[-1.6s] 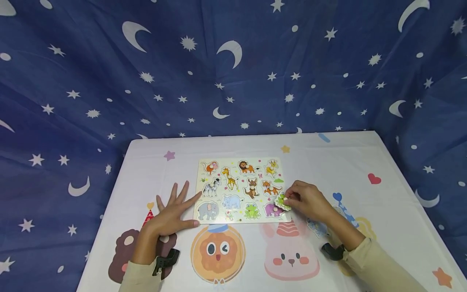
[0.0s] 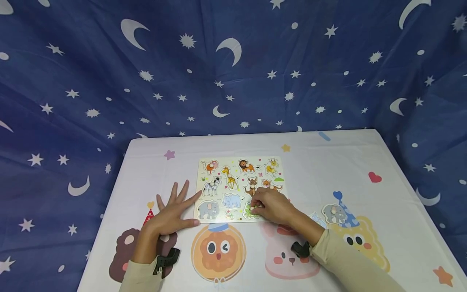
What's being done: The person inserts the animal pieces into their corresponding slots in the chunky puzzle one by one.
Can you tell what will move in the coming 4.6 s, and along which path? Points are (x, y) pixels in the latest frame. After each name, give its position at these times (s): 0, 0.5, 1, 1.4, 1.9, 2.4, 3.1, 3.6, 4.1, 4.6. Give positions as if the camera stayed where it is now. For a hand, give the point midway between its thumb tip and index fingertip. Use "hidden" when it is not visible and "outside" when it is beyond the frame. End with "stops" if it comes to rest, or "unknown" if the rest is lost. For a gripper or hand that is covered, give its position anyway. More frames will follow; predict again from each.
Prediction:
light blue animal puzzle piece: (317, 218) (317, 218) (317, 218) (317, 218) (318, 223) (318, 223) (310, 218) (278, 209) (247, 204) (231, 201)
right hand: (251, 211) (252, 210) (279, 202) (300, 206) (314, 219) (314, 225) (310, 220) (278, 211) (247, 206) (231, 202)

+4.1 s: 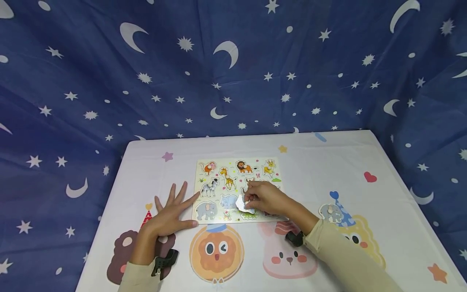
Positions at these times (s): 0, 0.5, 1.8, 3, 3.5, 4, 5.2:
light blue animal puzzle piece: (244, 204) (229, 201) stops
gray elephant puzzle piece: (331, 213) (331, 213) (331, 213) (331, 213) (331, 213) (331, 213) (319, 209)
right hand: (245, 206) (229, 203) (232, 197) (297, 188) (321, 201) (330, 209) (317, 208)

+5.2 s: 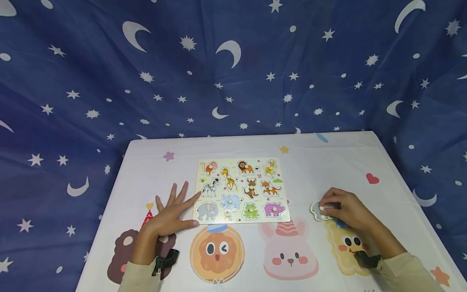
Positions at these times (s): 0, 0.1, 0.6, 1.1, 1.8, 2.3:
gray elephant puzzle piece: (321, 211) (316, 211) (278, 207) (236, 206) (209, 208) (208, 211)
right hand: (319, 210) (314, 209) (278, 205) (234, 204) (208, 206) (203, 209)

